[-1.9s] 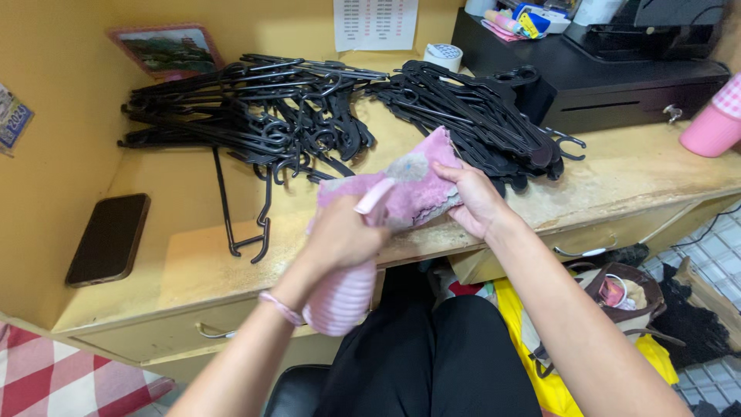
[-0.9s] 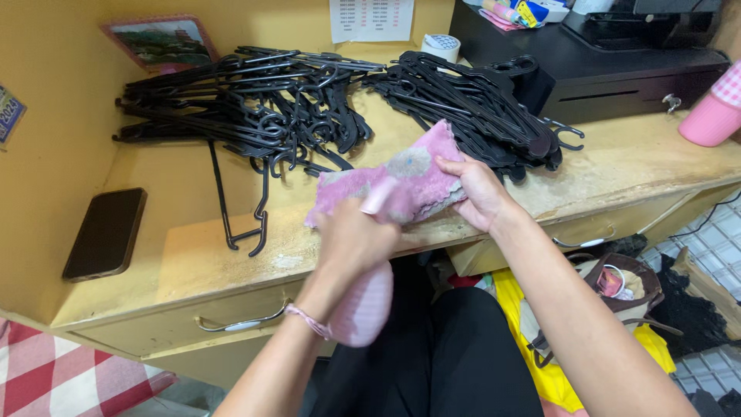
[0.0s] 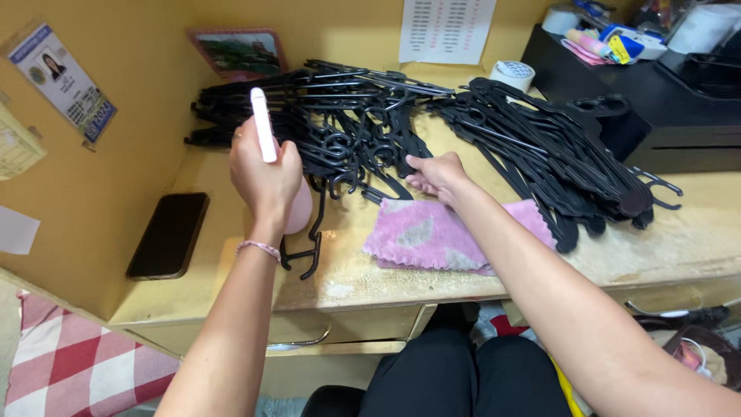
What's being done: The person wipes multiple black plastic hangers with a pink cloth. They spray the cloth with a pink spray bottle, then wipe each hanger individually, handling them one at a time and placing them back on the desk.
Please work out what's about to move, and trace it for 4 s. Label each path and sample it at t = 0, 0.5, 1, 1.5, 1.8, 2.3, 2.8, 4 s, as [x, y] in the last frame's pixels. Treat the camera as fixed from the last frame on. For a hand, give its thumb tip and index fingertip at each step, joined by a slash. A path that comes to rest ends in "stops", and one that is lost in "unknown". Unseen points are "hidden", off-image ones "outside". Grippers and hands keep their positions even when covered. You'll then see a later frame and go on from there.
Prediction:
pink and grey cloth: [446, 235] [446, 235] [446, 235] [472, 239] [456, 269] [427, 275] [418, 318] [390, 143]
black plastic hanger: [401, 122] [403, 99] [471, 103] [581, 99] [535, 143] [525, 155] [513, 168] [521, 235]
left hand: [279, 142]/[269, 124] [317, 158]/[260, 128] [328, 196]/[321, 186] [437, 228]/[422, 200] [439, 259]/[438, 255] [421, 255]/[449, 251] [470, 311]/[481, 284] [366, 140]/[368, 131]
right hand: [407, 157]/[413, 170] [440, 104]/[438, 115] [528, 105]/[515, 117] [689, 131]/[654, 151] [554, 242]/[545, 238] [511, 297]/[507, 279] [488, 318]/[486, 296] [575, 365]/[560, 362]

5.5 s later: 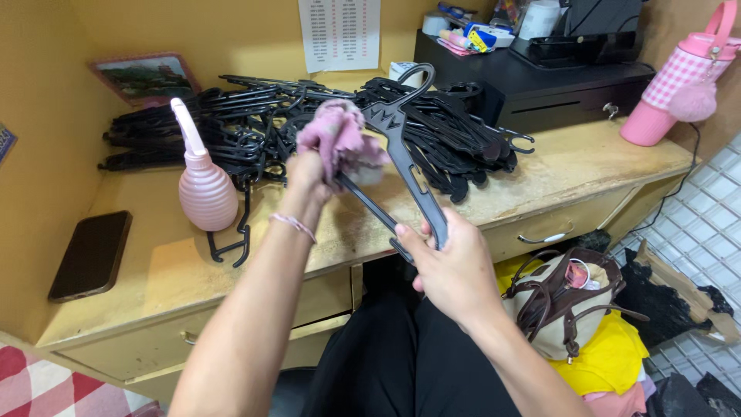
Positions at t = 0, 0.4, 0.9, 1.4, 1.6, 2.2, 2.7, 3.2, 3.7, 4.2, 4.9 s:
pink and grey cloth: [339, 139] [324, 131] [370, 176] [411, 235] [409, 245] [319, 216] [291, 193] [347, 207] [279, 221] [356, 236] [384, 256]
black plastic hanger: [394, 151] [399, 149] [398, 123] [383, 108] [416, 104] [412, 149] [419, 188] [427, 195] [486, 144] [467, 121] [385, 119]
left hand: [316, 133]/[325, 129] [319, 128]/[321, 127] [352, 181]/[378, 174] [402, 211]/[415, 197] [406, 225]/[400, 205] [325, 201]/[341, 199] [288, 160]/[305, 158] [304, 158]/[328, 193] [289, 191]/[310, 193] [332, 195]/[346, 197] [354, 217]/[359, 219]
right hand: [399, 228]/[423, 240] [422, 217]/[433, 242] [445, 177]/[418, 202] [416, 189]/[417, 197] [425, 163]/[421, 169] [438, 154]/[426, 180] [452, 197]/[451, 227] [459, 191]/[451, 215] [515, 97]/[516, 123] [465, 68]/[475, 66] [405, 160]/[407, 177]

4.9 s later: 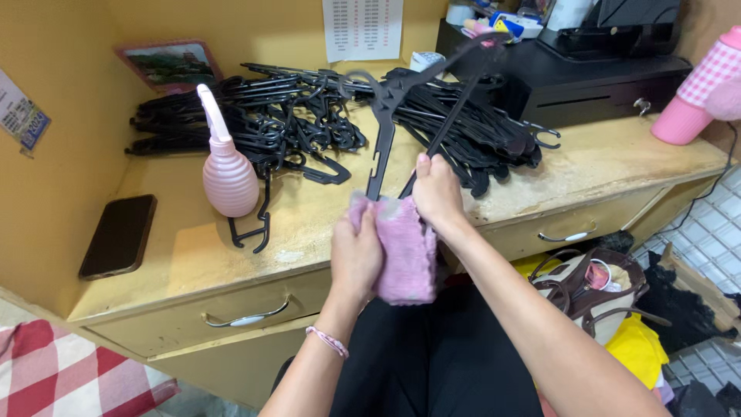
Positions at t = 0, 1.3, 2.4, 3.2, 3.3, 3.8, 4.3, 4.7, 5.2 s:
pink and grey cloth: [399, 248] [337, 237] [406, 246] [393, 227] [391, 224] [346, 170] [395, 204] [374, 202] [338, 158]
black plastic hanger: [405, 110] [386, 111] [395, 122] [382, 145] [377, 148] [378, 165] [391, 133] [380, 151] [376, 167]
left hand: [371, 208]/[375, 211] [318, 234]/[346, 210] [389, 219]/[393, 213] [380, 202]/[389, 203] [380, 201]/[389, 203] [346, 157]/[352, 156] [385, 192]/[401, 190] [362, 189]/[376, 183] [328, 151]/[340, 147]
right hand: [424, 152]/[425, 171] [444, 125]/[426, 148] [431, 158]/[421, 187] [426, 168]/[427, 191] [418, 170]/[419, 196] [405, 177]/[408, 198] [434, 142]/[434, 169] [417, 177]/[416, 201] [408, 199]/[408, 222]

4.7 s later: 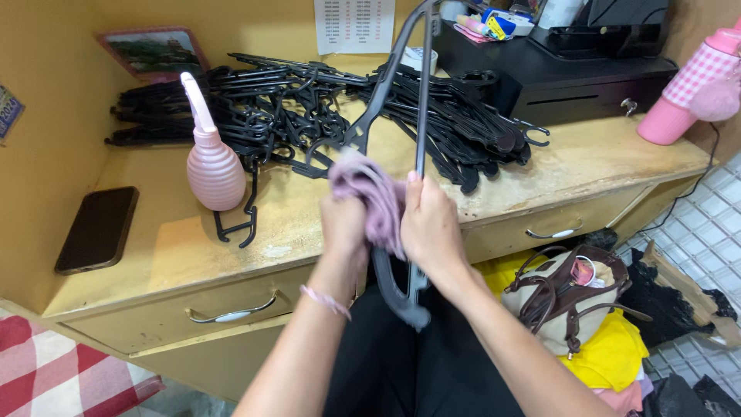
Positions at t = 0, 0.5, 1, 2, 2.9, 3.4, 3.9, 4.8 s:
pink and grey cloth: [370, 197] [334, 152] [377, 192] [334, 240] [376, 233] [344, 160] [321, 182] [351, 179]
black plastic hanger: [376, 145] [372, 162] [420, 192] [436, 175] [454, 210] [407, 184] [435, 210] [424, 186]
left hand: [358, 184]/[372, 178] [323, 145]/[336, 141] [373, 172]/[379, 169] [315, 200]/[338, 196] [396, 202]/[398, 193] [321, 132]/[332, 132] [301, 153]/[323, 149] [323, 148]/[329, 143]
right hand: [414, 172]/[412, 196] [405, 195]/[405, 217] [459, 126]/[513, 108] [446, 118]/[453, 120] [411, 181]/[420, 173] [394, 142]/[407, 138] [408, 166]/[418, 162] [383, 145]/[391, 118]

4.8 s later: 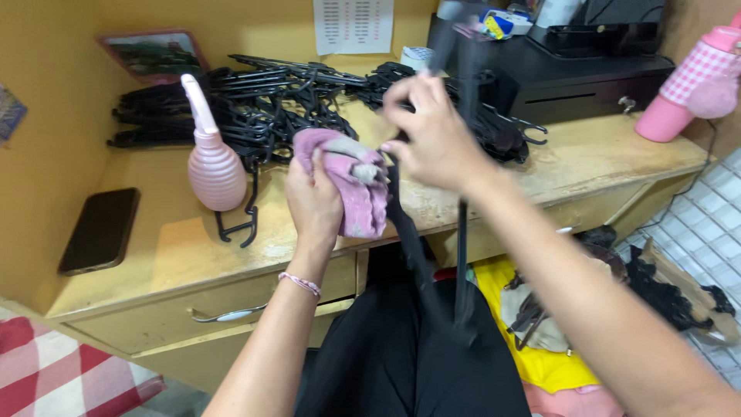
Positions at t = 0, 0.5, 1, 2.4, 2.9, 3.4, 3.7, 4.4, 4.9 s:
pink and grey cloth: [350, 180] [296, 186] [373, 215] [371, 159] [312, 173] [312, 176] [351, 163] [307, 139] [303, 141]
black plastic hanger: [423, 185] [399, 132] [445, 156] [446, 192] [423, 194] [416, 190] [434, 208] [413, 217] [419, 226]
left hand: [322, 149]/[328, 144] [293, 173]/[311, 165] [373, 185]/[380, 185] [340, 145]/[367, 148] [308, 162]/[331, 146] [308, 172]/[329, 156] [332, 159]/[347, 154] [314, 139]/[316, 133] [288, 122]/[296, 117]
right hand: [381, 145]/[389, 119] [389, 167]/[388, 157] [413, 193]/[413, 187] [398, 206]/[404, 204] [403, 209]/[412, 209] [403, 209]/[410, 208] [399, 228]/[407, 225] [394, 236]/[400, 236] [397, 266]/[402, 239]

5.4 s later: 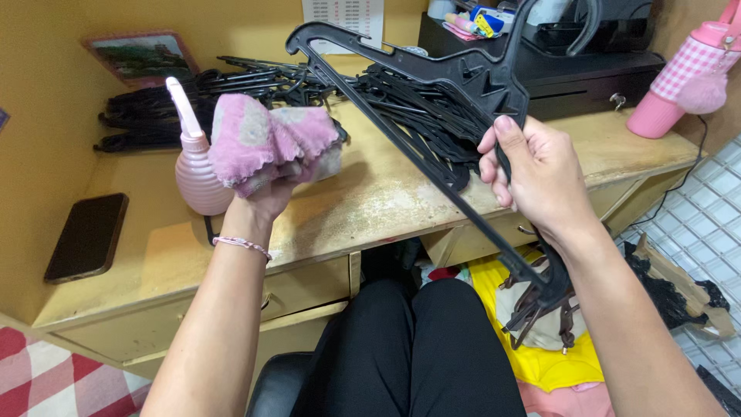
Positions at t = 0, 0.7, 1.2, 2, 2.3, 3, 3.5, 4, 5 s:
pink and grey cloth: [271, 141] [275, 106] [410, 228] [282, 130] [334, 150] [346, 200] [407, 245] [412, 250] [320, 207]
black plastic hanger: [469, 116] [423, 150] [427, 117] [403, 182] [405, 143] [402, 88] [412, 72] [422, 84] [382, 63]
left hand: [267, 133]/[281, 136] [258, 100]/[272, 96] [414, 205]/[417, 195] [255, 109]/[277, 109] [324, 131]/[327, 129] [370, 203]/[370, 189] [400, 224]/[403, 200] [377, 215]/[391, 204] [281, 196]/[298, 185]
right hand: [500, 122]/[482, 151] [453, 157]/[440, 186] [453, 121]/[438, 142] [432, 179]/[421, 205] [427, 144]/[413, 166] [426, 84]/[412, 103] [432, 68]/[416, 88] [441, 93]/[426, 109] [456, 133]/[439, 143]

